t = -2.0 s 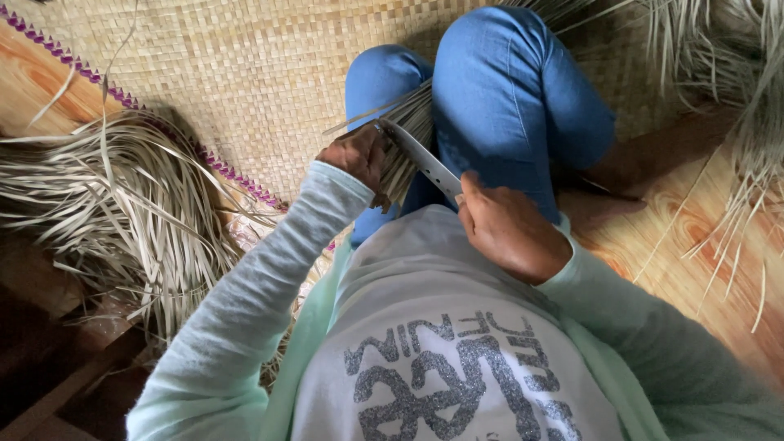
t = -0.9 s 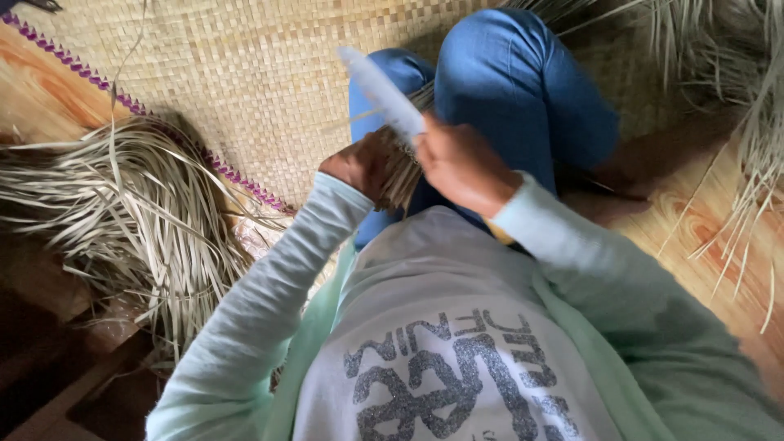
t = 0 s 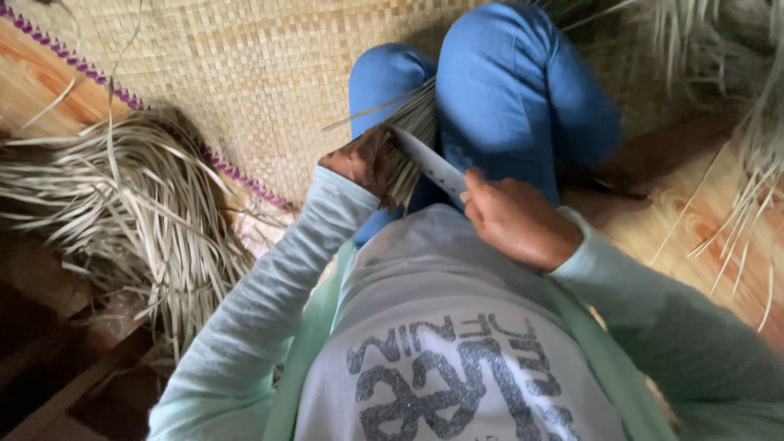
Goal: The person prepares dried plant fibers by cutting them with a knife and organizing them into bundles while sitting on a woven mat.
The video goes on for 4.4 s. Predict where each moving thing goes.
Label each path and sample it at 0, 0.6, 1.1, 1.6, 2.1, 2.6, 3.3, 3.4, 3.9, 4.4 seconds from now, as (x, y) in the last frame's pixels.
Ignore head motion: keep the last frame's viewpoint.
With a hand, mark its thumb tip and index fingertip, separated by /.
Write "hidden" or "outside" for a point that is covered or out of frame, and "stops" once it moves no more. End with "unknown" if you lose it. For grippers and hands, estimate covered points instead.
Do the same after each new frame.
knife with perforated blade and yellow handle: (443, 174) (400, 115) (452, 182) (411, 162) (444, 176) (445, 183) (516, 176) (549, 158) (459, 111) (339, 107)
tied bundle of dried plant fibers: (419, 115) (416, 101) (418, 119) (413, 122) (418, 118) (414, 126) (394, 126) stops
left hand: (383, 155)/(379, 140) (380, 151)/(371, 149) (381, 149)/(375, 151) (390, 164)/(383, 155) (369, 154)/(356, 154) (368, 151)/(364, 152) (281, 216)/(308, 183) (259, 209)/(284, 182) (354, 144)/(338, 131) (329, 129)/(321, 133)
right hand: (472, 202)/(469, 186) (423, 149)/(428, 143) (482, 213)/(483, 206) (436, 195)/(435, 180) (468, 208)/(470, 186) (471, 205)/(469, 190) (548, 205)/(557, 210) (578, 193)/(586, 199) (466, 144)/(485, 151) (339, 135)/(363, 138)

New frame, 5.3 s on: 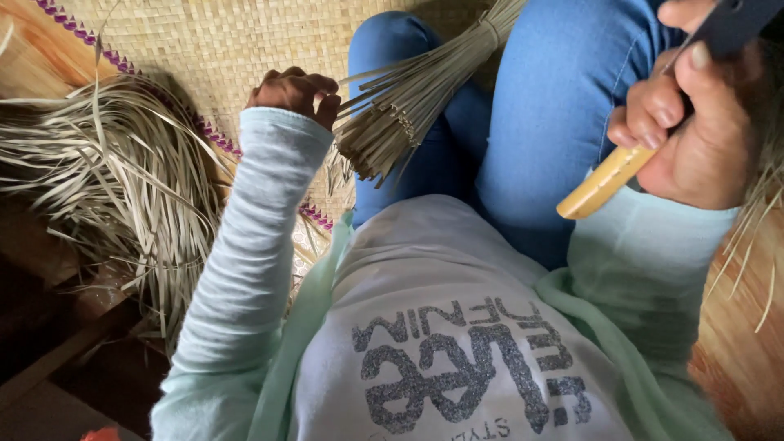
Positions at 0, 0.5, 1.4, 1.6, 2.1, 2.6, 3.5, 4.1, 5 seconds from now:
knife with perforated blade and yellow handle: (717, 37) (718, 29) (698, 34) (693, 25) (743, 21) (599, 69) (451, 173) (469, 162) (448, 159)
tied bundle of dried plant fibers: (435, 76) (435, 76) (465, 89) (459, 71) (460, 64) (398, 94) (407, 89) (410, 82) (413, 85)
left hand: (336, 93)/(338, 86) (343, 107)/(338, 107) (408, 174)/(398, 150) (377, 108)/(377, 108) (370, 140)/(364, 103) (393, 105)/(371, 97) (365, 126)/(361, 137) (366, 129)/(365, 124) (379, 127)/(372, 124)
right hand: (685, 43)/(666, 62) (684, 53)/(663, 34) (672, 53)/(644, 46) (665, 48)/(636, 41) (699, 81)/(661, 73) (598, 107)/(581, 107) (483, 205)/(479, 186) (495, 199)/(491, 175) (478, 192)/(477, 184)

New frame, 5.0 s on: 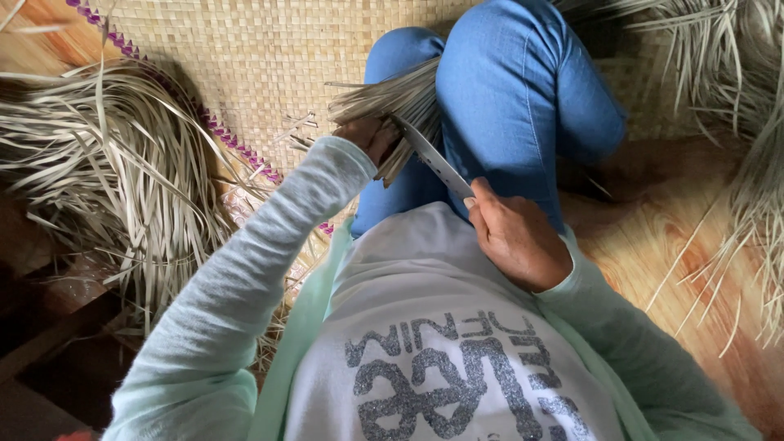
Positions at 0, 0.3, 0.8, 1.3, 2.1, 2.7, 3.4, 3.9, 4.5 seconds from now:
knife with perforated blade and yellow handle: (446, 172) (446, 170) (437, 173) (388, 125) (445, 173) (392, 131) (409, 149) (419, 145) (521, 163)
left hand: (377, 133)/(370, 129) (385, 133)/(375, 131) (394, 137)/(374, 142) (399, 152)/(387, 152) (403, 146)/(393, 140) (398, 162)/(389, 164) (401, 160)/(393, 165) (332, 157)/(346, 162) (407, 160)/(393, 157)
right hand: (473, 206)/(471, 198) (474, 207)/(473, 193) (462, 206)/(466, 190) (407, 156)/(411, 146) (476, 208)/(476, 192) (415, 161)/(417, 145) (430, 180)/(433, 172) (446, 168)/(445, 165) (545, 203)/(556, 208)

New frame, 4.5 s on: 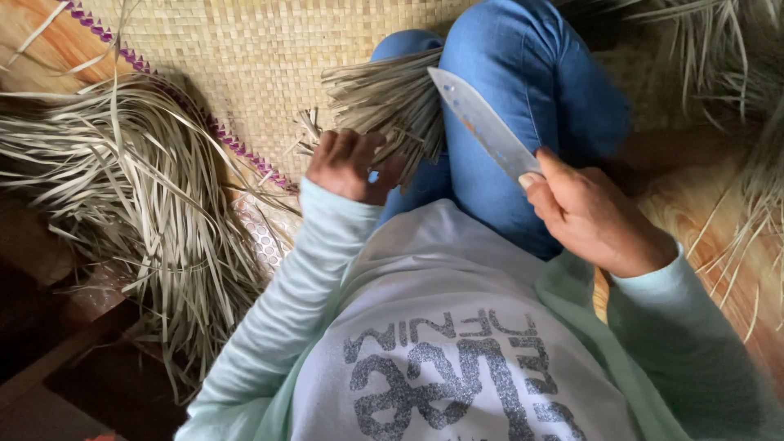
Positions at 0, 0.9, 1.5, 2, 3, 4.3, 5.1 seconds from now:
knife with perforated blade and yellow handle: (505, 147) (508, 168) (499, 171) (476, 172) (410, 140) (530, 183) (529, 158)
tied bundle of dried plant fibers: (414, 91) (414, 91) (416, 86) (413, 88) (411, 92) (416, 104) (436, 103)
left hand: (392, 149)/(378, 146) (287, 145)/(247, 117) (402, 136)/(386, 125) (400, 139)/(389, 144) (398, 154)/(386, 152) (314, 165)/(303, 145) (403, 98)/(400, 93)
right hand: (530, 186)/(543, 191) (542, 203)/(556, 210) (533, 207)/(545, 215) (509, 208)/(504, 201) (432, 170)/(432, 159) (555, 220)/(566, 226) (558, 198)/(562, 187)

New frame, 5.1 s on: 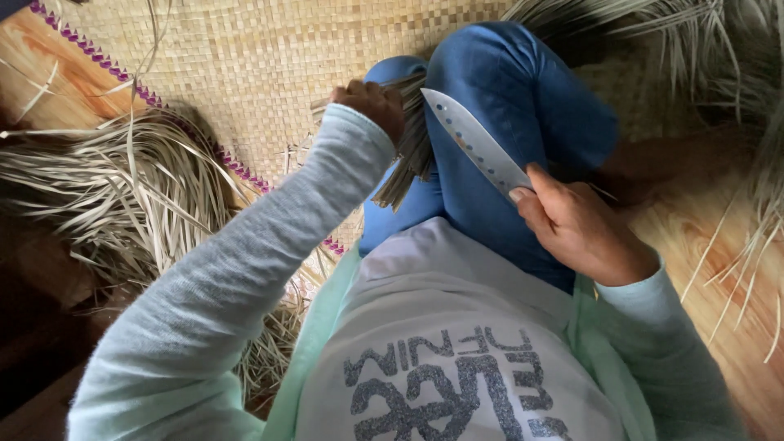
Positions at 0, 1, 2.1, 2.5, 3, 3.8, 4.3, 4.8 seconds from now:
knife with perforated blade and yellow handle: (492, 160) (418, 158) (389, 131) (397, 141) (385, 128) (416, 178) (382, 125) (392, 104)
tied bundle of dried plant fibers: (412, 113) (398, 96) (396, 89) (394, 91) (390, 90) (377, 95) stops
left hand: (375, 110)/(373, 105) (386, 124)/(386, 121) (380, 138)/(371, 133) (379, 138)/(365, 126) (386, 143)/(376, 138) (330, 164)/(333, 174) (321, 158)/(321, 162) (319, 153)/(319, 159)
right hand: (521, 198)/(527, 188) (444, 191)/(444, 174) (415, 168)/(421, 147) (413, 169)/(419, 157) (412, 167)/(416, 159) (445, 208)/(444, 187) (403, 144)/(418, 151) (378, 129)/(393, 138)

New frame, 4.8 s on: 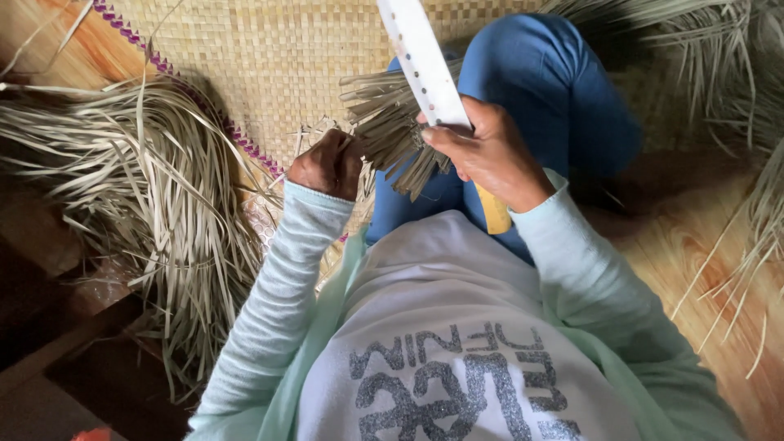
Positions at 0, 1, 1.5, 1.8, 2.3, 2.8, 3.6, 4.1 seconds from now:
knife with perforated blade and yellow handle: (442, 100) (413, 161) (382, 138) (387, 146) (391, 146) (385, 190) (696, 136) (682, 49)
tied bundle of dried plant fibers: (407, 113) (407, 113) (407, 113) (407, 113) (407, 113) (407, 113) (407, 113) (449, 93)
left hand: (352, 145)/(351, 151) (356, 158)/(354, 137) (375, 152)/(384, 164) (382, 148)/(385, 157) (389, 156)/(388, 150) (333, 162)/(322, 144) (378, 126)/(378, 130) (392, 134)/(377, 141)
right hand: (425, 125)/(438, 136) (425, 167)/(450, 200) (382, 145)/(403, 170) (389, 143)/(399, 174) (396, 144)/(410, 175) (405, 172)/(413, 204) (736, 150)/(657, 159) (681, 3)/(673, 34)

